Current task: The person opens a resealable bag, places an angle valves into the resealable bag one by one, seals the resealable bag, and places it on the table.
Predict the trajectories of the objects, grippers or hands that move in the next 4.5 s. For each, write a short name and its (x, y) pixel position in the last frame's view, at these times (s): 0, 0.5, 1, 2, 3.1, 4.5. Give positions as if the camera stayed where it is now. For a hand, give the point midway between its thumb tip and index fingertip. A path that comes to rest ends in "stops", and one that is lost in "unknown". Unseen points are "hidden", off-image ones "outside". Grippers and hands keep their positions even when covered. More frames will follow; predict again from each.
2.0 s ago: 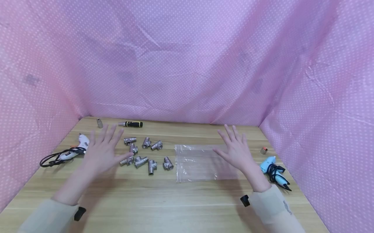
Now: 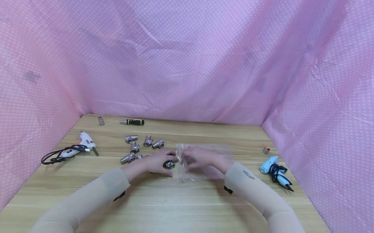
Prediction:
silver metal angle valve: (169, 164) (169, 164) (169, 164) (169, 164) (169, 164) (182, 151)
left hand: (174, 168) (179, 162) (182, 160) (184, 157) (166, 160) (180, 153)
right hand: (182, 167) (191, 162) (197, 165) (210, 149) (198, 155) (200, 153)

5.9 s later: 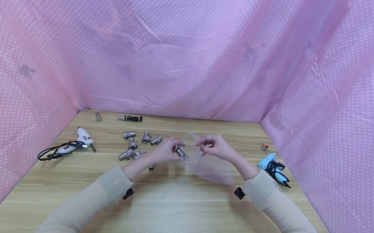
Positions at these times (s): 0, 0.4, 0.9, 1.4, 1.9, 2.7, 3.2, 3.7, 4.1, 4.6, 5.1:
clear resealable plastic bag: (207, 162) (203, 154) (199, 155) (197, 153) (197, 152) (198, 152) (198, 152) (200, 154) (201, 154) (198, 152) (193, 152)
silver metal angle valve: (181, 153) (185, 157) (194, 160) (193, 161) (193, 160) (193, 160) (193, 160) (193, 160) (194, 160) hidden hidden
silver metal angle valve: (151, 166) (151, 166) (151, 166) (151, 166) (151, 166) (156, 153) (168, 146) (183, 147) (182, 148) (189, 156) (189, 157)
left hand: (183, 154) (182, 154) (182, 149) (171, 147) (150, 157) (156, 156) (168, 148) (182, 148) (182, 150) (176, 148) (155, 144)
right hand: (198, 148) (200, 148) (196, 146) (192, 145) (191, 144) (192, 144) (191, 142) (189, 141) (189, 142) stops

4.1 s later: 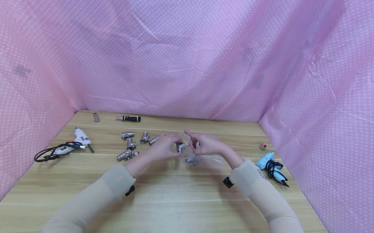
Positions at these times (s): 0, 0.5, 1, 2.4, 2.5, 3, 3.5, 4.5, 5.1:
clear resealable plastic bag: (200, 153) (196, 152) (192, 151) (193, 150) (193, 150) (194, 149) (195, 148) (199, 145) (200, 145)
silver metal angle valve: (181, 148) (188, 156) (187, 157) (186, 157) (186, 157) (188, 157) (191, 154) hidden hidden
silver metal angle valve: (136, 154) (136, 154) (136, 154) (139, 156) (140, 156) (139, 157) (143, 150) (168, 139) (184, 139)
left hand: (181, 150) (175, 148) (154, 144) (138, 153) (139, 155) (139, 160) (145, 153) (171, 140) (184, 142)
right hand: (188, 142) (189, 142) (189, 144) (183, 143) (183, 145) (186, 145) (191, 140) (195, 135) (194, 134)

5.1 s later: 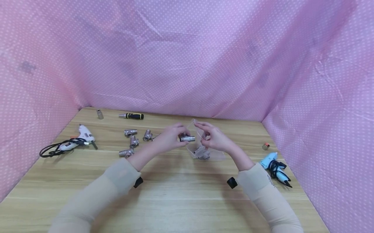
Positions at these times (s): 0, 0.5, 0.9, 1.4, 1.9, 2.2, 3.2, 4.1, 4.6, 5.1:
silver metal angle valve: (187, 138) (186, 143) (190, 145) (190, 146) (192, 152) hidden hidden hidden hidden hidden
silver metal angle valve: (127, 153) (127, 153) (127, 153) (127, 153) (127, 153) (127, 153) (129, 153) (158, 134) (183, 135) (186, 144)
left hand: (187, 140) (186, 144) (179, 140) (182, 146) (178, 145) (167, 142) (126, 156) (157, 137) (182, 138) (187, 145)

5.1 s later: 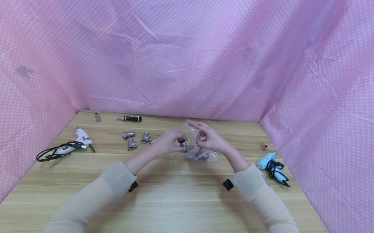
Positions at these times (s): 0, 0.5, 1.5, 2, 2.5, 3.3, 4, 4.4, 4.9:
silver metal angle valve: (183, 145) (190, 150) (190, 150) (190, 151) (189, 153) hidden hidden hidden hidden
silver metal angle valve: (132, 144) (132, 144) (132, 144) (132, 144) (133, 146) (143, 134) (171, 131) (186, 139) (194, 151)
left hand: (184, 146) (169, 140) (130, 141) (130, 146) (131, 149) (138, 136) (170, 132) (184, 141) (185, 142)

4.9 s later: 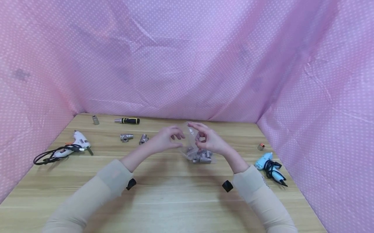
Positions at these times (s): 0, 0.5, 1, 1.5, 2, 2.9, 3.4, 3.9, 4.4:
silver metal angle valve: (144, 138) (144, 138) (144, 138) (144, 138) (144, 139) (143, 130) (149, 127) (166, 131) (184, 141)
left hand: (182, 143) (169, 134) (149, 131) (141, 135) (142, 140) (141, 129) (148, 128) (165, 131) (184, 142)

